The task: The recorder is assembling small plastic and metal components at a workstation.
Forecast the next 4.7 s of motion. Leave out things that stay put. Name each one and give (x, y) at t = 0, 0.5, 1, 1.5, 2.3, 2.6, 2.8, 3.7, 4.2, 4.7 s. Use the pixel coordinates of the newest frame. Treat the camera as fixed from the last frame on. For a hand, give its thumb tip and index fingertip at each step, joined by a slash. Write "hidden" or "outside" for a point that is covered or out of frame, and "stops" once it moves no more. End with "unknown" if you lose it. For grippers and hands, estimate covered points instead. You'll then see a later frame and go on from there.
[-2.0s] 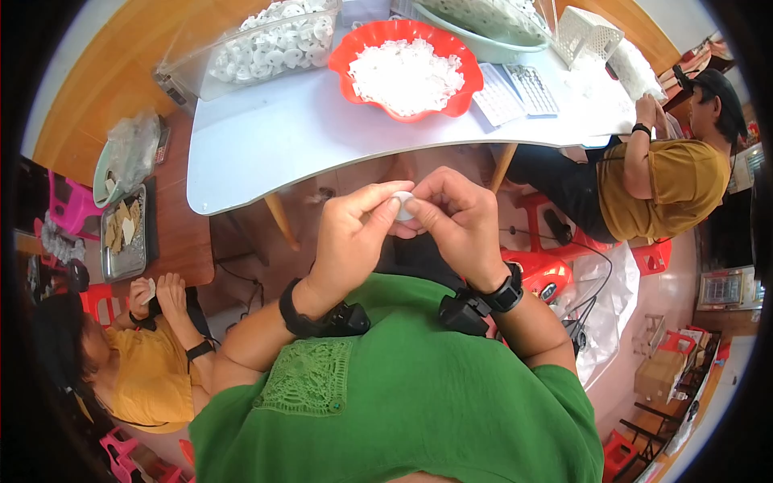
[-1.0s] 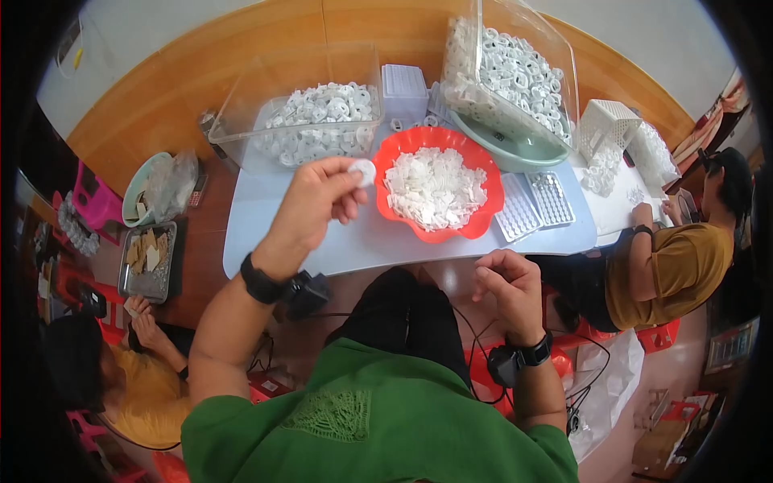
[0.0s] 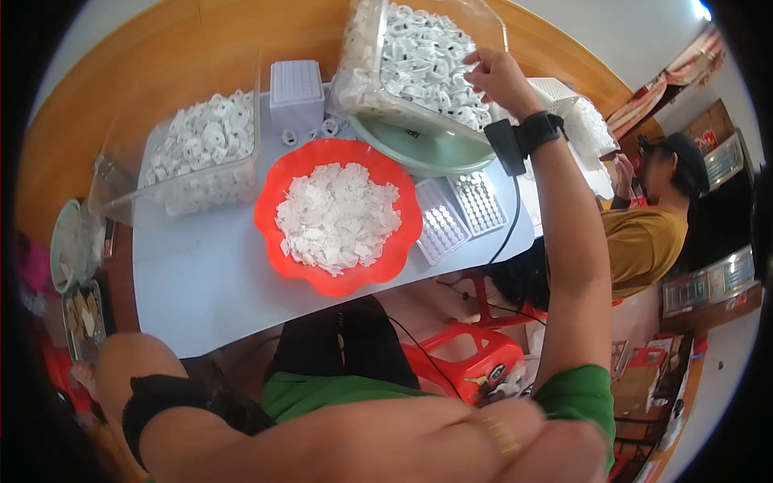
round white plastic housing: hidden hidden (416, 258) (345, 349) (331, 332) (334, 326) (338, 325) (358, 353) (365, 369) (369, 372)
silver button cell battery: hidden hidden hidden hidden hidden hidden hidden (366, 352) (366, 368) (369, 373)
left hand: outside/(495, 479) (518, 406)/(528, 377) (340, 298)/(363, 284) (326, 347)/(346, 327) (312, 330)/(335, 318) (316, 323)/(337, 312) (320, 323)/(341, 309) (348, 359)/(359, 337) (356, 375)/(366, 355) (359, 377)/(369, 360)
right hand: (467, 78)/(467, 71) (466, 71)/(467, 74) (435, 255)/(429, 248) (364, 342)/(359, 337) (476, 190)/(470, 186) (469, 187)/(468, 186) (473, 184)/(473, 184) (378, 356)/(378, 353) (384, 372)/(378, 373) (387, 378)/(385, 379)

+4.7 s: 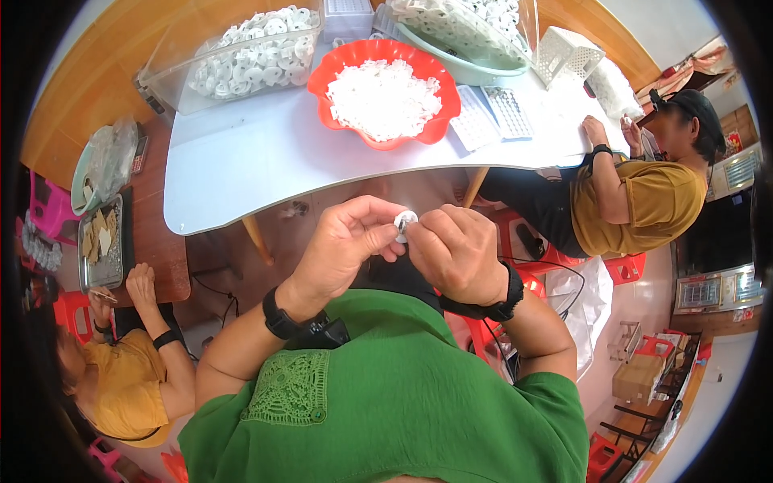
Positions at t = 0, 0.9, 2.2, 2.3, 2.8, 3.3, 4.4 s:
round white plastic housing: (405, 226) (408, 232) (401, 213) (401, 213) (410, 200) (404, 207) (415, 252)
silver button cell battery: (405, 226) (407, 233) (400, 214) (400, 213) (408, 201) (402, 208) hidden
left hand: (394, 228)/(405, 215) (398, 232)/(410, 219) (393, 209)/(403, 201) (395, 211)/(406, 201) (400, 198)/(414, 192) (391, 204)/(406, 195) (409, 254)/(418, 241)
right hand: (422, 239)/(422, 230) (422, 238)/(427, 238) (520, 112)/(516, 110) (517, 112)/(513, 110) (515, 102)/(517, 105) (474, 171)/(477, 164) (428, 266)/(430, 256)

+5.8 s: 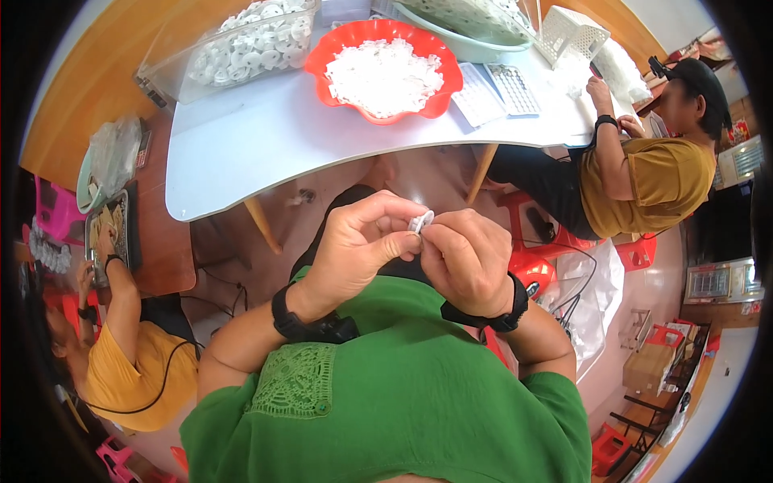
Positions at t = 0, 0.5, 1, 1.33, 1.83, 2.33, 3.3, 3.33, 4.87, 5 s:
round white plastic housing: (420, 223) (417, 224) (412, 220) (389, 188) (361, 167) (358, 173) (392, 228) (393, 229) (403, 226) (402, 222)
small white plastic cover: hidden hidden hidden hidden hidden (407, 91) (402, 212) (402, 213) (408, 223) (406, 220)
silver button cell battery: hidden hidden hidden (388, 189) (358, 170) (356, 174) hidden hidden hidden hidden
silver button cell battery: hidden hidden hidden (392, 189) (363, 169) (360, 175) hidden hidden hidden hidden
left hand: (417, 237)/(426, 214) (419, 238)/(425, 219) (414, 234)/(420, 217) (383, 191)/(391, 177) (344, 165)/(359, 157) (341, 170)/(357, 160) (376, 227)/(399, 204) (378, 230)/(401, 206) (394, 230)/(406, 209) (390, 226)/(403, 203)
right hand: (426, 237)/(433, 231) (425, 232)/(430, 230) (421, 233)/(426, 226) (438, 155)/(435, 149) (424, 92)/(423, 89) (417, 89)/(422, 91) (411, 218)/(413, 207) (412, 219)/(413, 208) (422, 224)/(429, 221) (418, 220)/(427, 215)

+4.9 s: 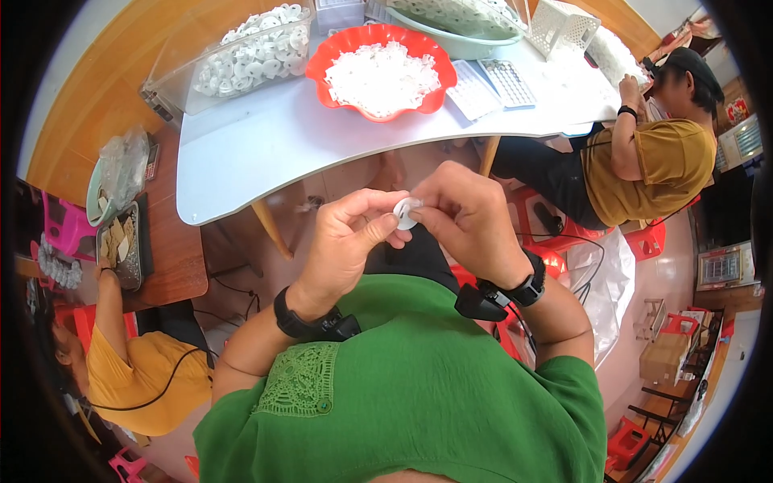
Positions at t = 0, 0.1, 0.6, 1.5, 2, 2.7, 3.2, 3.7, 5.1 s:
round white plastic housing: (406, 214) (405, 211) (394, 214) (387, 202) (384, 166) hidden hidden hidden hidden
round white plastic housing: hidden hidden hidden hidden hidden hidden hidden (432, 100) (354, 164)
small white plastic cover: (409, 210) (408, 208) (395, 210) (388, 198) (385, 164) hidden hidden hidden hidden
left hand: (397, 218)/(408, 198) (393, 215)/(405, 193) (389, 215)/(399, 193) (383, 200)/(391, 184) (383, 161)/(393, 145) (289, 53)/(309, 54) (318, 100)/(338, 100) (401, 130)/(394, 74) (353, 169)/(356, 143)
right hand: (424, 211)/(430, 207) (419, 208)/(428, 202) (403, 213)/(417, 211) (398, 206)/(403, 203) (416, 170)/(416, 156) outside outside (459, 93)/(420, 85) (503, 74)/(500, 73)

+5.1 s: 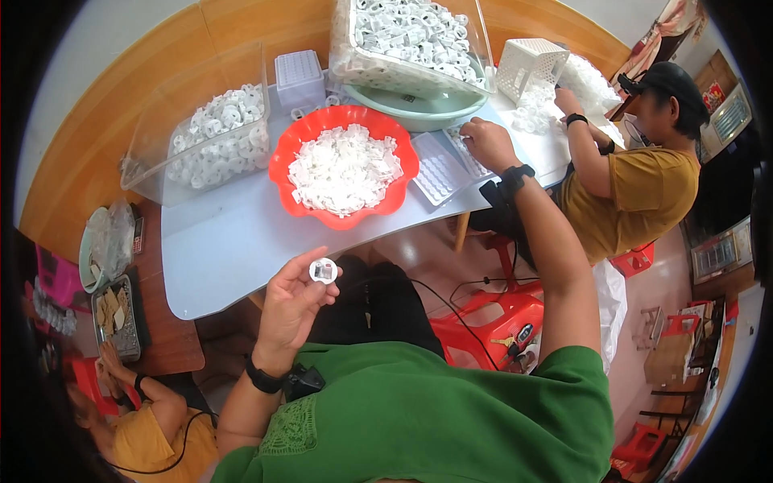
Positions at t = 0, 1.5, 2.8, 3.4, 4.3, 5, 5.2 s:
round white plastic housing: (322, 272) (359, 303) (348, 295) (338, 276) stops
silver button cell battery: hidden (363, 304) (346, 296) (337, 277) stops
left hand: (321, 280)/(323, 248) (358, 318)/(360, 287) (337, 297)/(349, 282) (328, 277)/(342, 263) stops
right hand: (469, 137)/(466, 137) (377, 304)/(376, 303) (455, 217)/(453, 212) (492, 142)/(489, 142) (484, 143)/(478, 140) (482, 146)/(481, 146) (483, 145)/(484, 144)

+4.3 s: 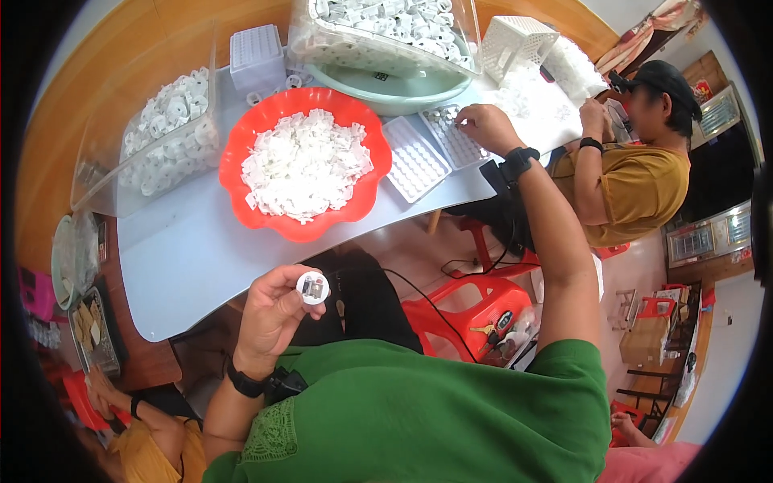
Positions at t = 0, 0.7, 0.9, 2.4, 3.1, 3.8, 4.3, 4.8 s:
round white plastic housing: (313, 287) (308, 288) (309, 288) (339, 343) (347, 350) (342, 342) stops
silver button cell battery: (310, 289) (306, 289) (307, 290) hidden (344, 354) (339, 344) stops
left hand: (295, 293)/(313, 274) (291, 293)/(309, 272) (292, 293)/(310, 273) (341, 358)/(340, 331) (347, 366)/(351, 343) (334, 353)/(346, 326) (339, 352)/(346, 327) (333, 357)/(340, 327)
right hand: (465, 128)/(459, 124) (464, 131)/(462, 130) (465, 129)/(465, 128) (357, 343)/(359, 349) (353, 347)/(363, 337) (354, 343)/(359, 336) (348, 338)/(354, 329) (347, 338)/(357, 332)

